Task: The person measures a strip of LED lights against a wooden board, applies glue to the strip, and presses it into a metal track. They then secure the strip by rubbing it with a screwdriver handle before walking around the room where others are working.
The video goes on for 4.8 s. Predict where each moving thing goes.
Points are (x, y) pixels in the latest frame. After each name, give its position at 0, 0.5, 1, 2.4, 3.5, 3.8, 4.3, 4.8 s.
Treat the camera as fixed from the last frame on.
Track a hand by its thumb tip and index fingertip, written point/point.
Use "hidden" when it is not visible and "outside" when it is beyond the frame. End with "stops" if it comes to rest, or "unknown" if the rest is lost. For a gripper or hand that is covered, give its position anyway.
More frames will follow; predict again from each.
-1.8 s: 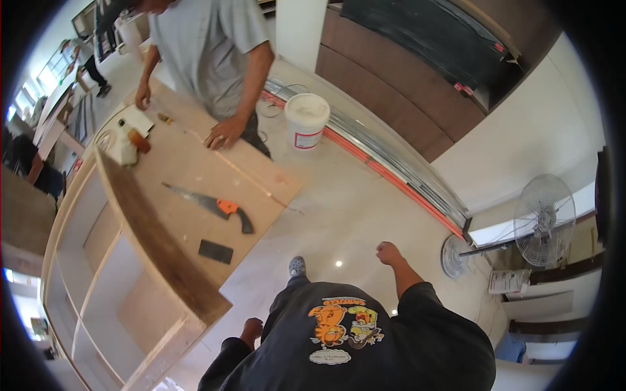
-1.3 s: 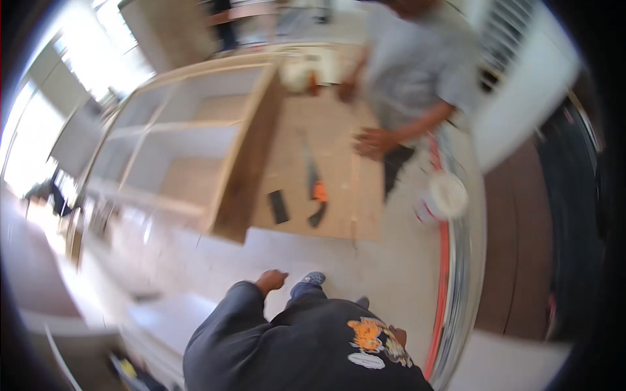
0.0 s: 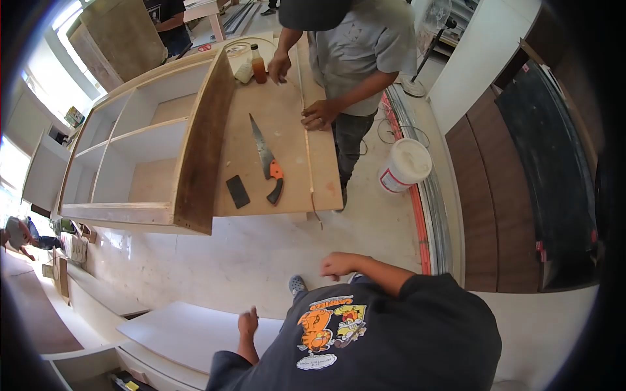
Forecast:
left hand: (254, 308)/(256, 319) (313, 268)/(312, 270) (315, 242)/(313, 243) (311, 188)/(307, 188) stops
right hand: (322, 274)/(327, 277) (450, 278)/(450, 280) (428, 221)/(428, 222) (417, 189)/(419, 190) (398, 182)/(400, 179) (399, 185)/(403, 184) (415, 199)/(418, 202) (414, 193)/(417, 196)

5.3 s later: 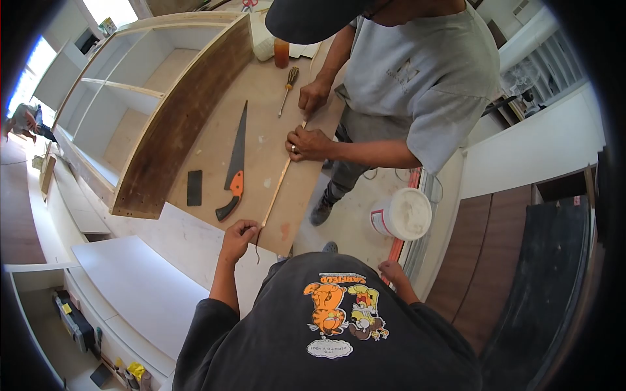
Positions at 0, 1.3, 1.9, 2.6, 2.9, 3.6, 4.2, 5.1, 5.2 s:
yellow LED strip with red wire: (279, 189) (280, 189) (283, 183) (280, 183) (277, 185) (293, 144) stops
left hand: (254, 229)/(256, 225) (265, 238)/(260, 233) (266, 229)/(263, 228) (264, 229)/(261, 226) (263, 231)/(259, 227) (279, 205)/(276, 197) (290, 166)/(285, 161) (286, 177)/(284, 169) (287, 172)/(284, 164)
right hand: (378, 266)/(379, 269) (369, 253)/(371, 254) (383, 256)/(381, 254) (333, 221)/(330, 218) (290, 209)/(282, 202) (314, 155)/(310, 150) (313, 112)/(307, 111) (309, 116)/(304, 119) (308, 113)/(304, 115)

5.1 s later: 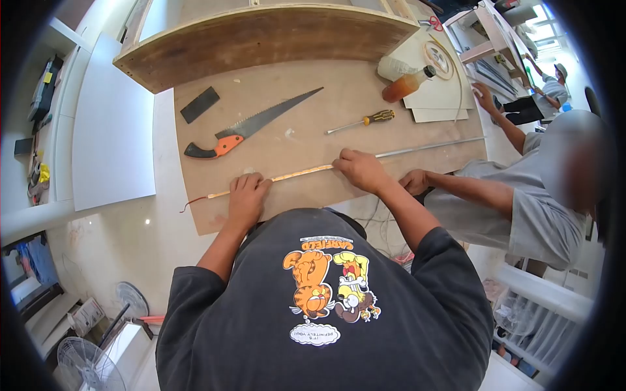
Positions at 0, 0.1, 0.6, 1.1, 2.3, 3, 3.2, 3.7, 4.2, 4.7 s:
yellow LED strip with red wire: (302, 173) (306, 172) (309, 171) (318, 173) (340, 170) (344, 169) (344, 168) (345, 168) (359, 168) (340, 169)
left hand: (262, 192)/(269, 183) (268, 189)/(274, 181) (270, 189)/(276, 178) (301, 186)/(307, 177) (307, 187)/(314, 177) (306, 186)/(315, 178) (307, 186)/(316, 179) (304, 185)/(316, 177) stops
right hand: (345, 169)/(339, 166) (346, 166)/(341, 163) (346, 165)/(343, 164) (339, 174)/(336, 171) (366, 176)/(363, 165) (369, 175)/(368, 169) (369, 174)/(368, 170) (368, 175)/(368, 170) (403, 168)/(399, 156) (371, 171)/(366, 162)

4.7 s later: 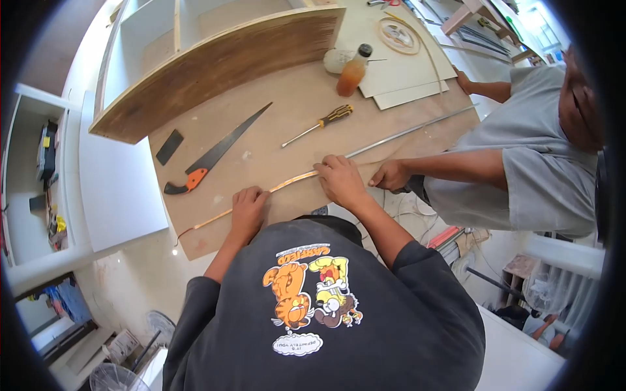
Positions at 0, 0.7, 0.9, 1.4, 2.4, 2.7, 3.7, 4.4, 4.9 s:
yellow LED strip with red wire: (292, 181) (275, 188) (275, 188) (277, 188) (231, 209) (227, 208) (226, 198) (229, 192) (232, 175)
long silver metal track: (381, 142) (381, 142) (381, 142) (381, 142) (362, 151) (368, 147) (370, 146) (378, 142) (335, 143)
left hand: (262, 204)/(268, 194) (265, 206)/(267, 194) (265, 205)/(267, 194) (268, 206)/(269, 193) (192, 232)/(191, 227) (189, 230)/(188, 228) (185, 216)/(193, 219) (183, 210)/(191, 211) (185, 201)/(196, 204)
right hand: (324, 177)/(317, 169) (298, 187)/(292, 183) (297, 188)/(291, 183) (298, 188)/(291, 184) (291, 185)/(284, 181) (288, 182)/(283, 178) (286, 174)/(281, 171) (300, 165)/(295, 158) (299, 158)/(301, 153)

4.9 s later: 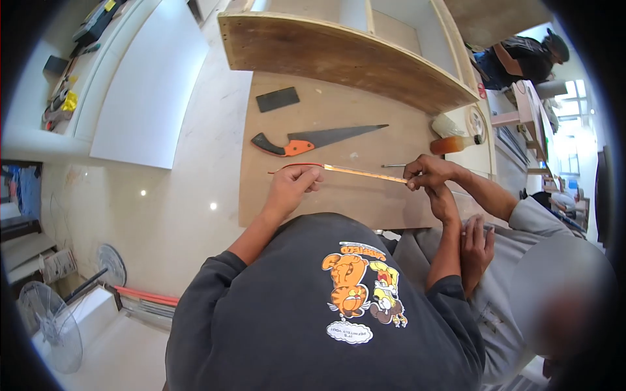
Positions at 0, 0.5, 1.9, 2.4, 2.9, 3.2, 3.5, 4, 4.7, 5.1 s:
yellow LED strip with red wire: (366, 174) (425, 196) (411, 194) (386, 196) (385, 196) (380, 195) (384, 197) (391, 197) (385, 195) (391, 194)
long silver metal track: (403, 182) (443, 200) (435, 201) (410, 200) (406, 200) (416, 200) (413, 199) (413, 199) (413, 200) (427, 200)
black and yellow screwdriver: (400, 166) (400, 166) (317, 117) (351, 158) (358, 162) (363, 162) (365, 162) (354, 153) (355, 150) (358, 158)
left hand: (317, 172)/(320, 180) (338, 167)/(333, 176) (361, 144)/(355, 140) (365, 178)/(359, 177) (368, 179)/(359, 180) (370, 179)/(360, 179) (373, 177)/(363, 180) (366, 170)/(357, 170) (341, 171)/(334, 169) (340, 170)/(337, 165)
right hand: (416, 190)/(416, 186) (471, 199)/(468, 196) (414, 192)/(407, 191) (386, 192)/(380, 196) (382, 190)/(378, 198) (382, 189)/(377, 197) (382, 191)/(376, 197) (382, 191)/(376, 198) stops

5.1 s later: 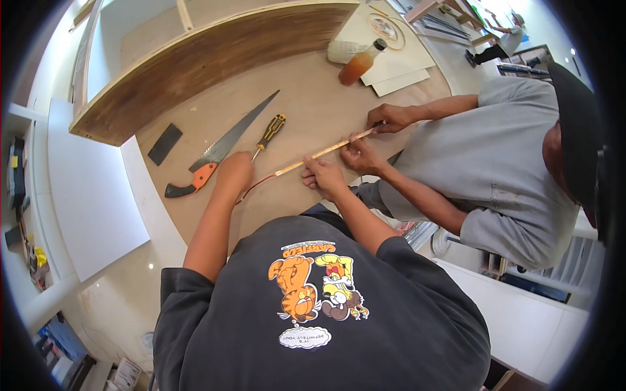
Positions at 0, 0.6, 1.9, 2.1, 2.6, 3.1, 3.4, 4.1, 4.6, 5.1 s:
long silver metal track: (366, 134) (358, 134) (407, 115) (408, 116) (408, 115) (412, 114) (412, 114) (412, 114) hidden hidden
left hand: (250, 168)/(245, 165) (259, 176)/(256, 176) (275, 207)/(270, 206) (275, 208)/(270, 206) (273, 217)/(267, 214) (269, 218)/(265, 216) (270, 220)/(265, 217) (267, 225)/(265, 217) stops
right hand: (307, 156)/(306, 170) (310, 157)/(307, 172) (311, 159)/(308, 170) (311, 159)/(308, 170) (311, 160)/(309, 169) (340, 219)/(335, 221) (351, 256)/(351, 260) (355, 210)/(350, 196) (340, 196)/(337, 188) (330, 199)/(329, 178)

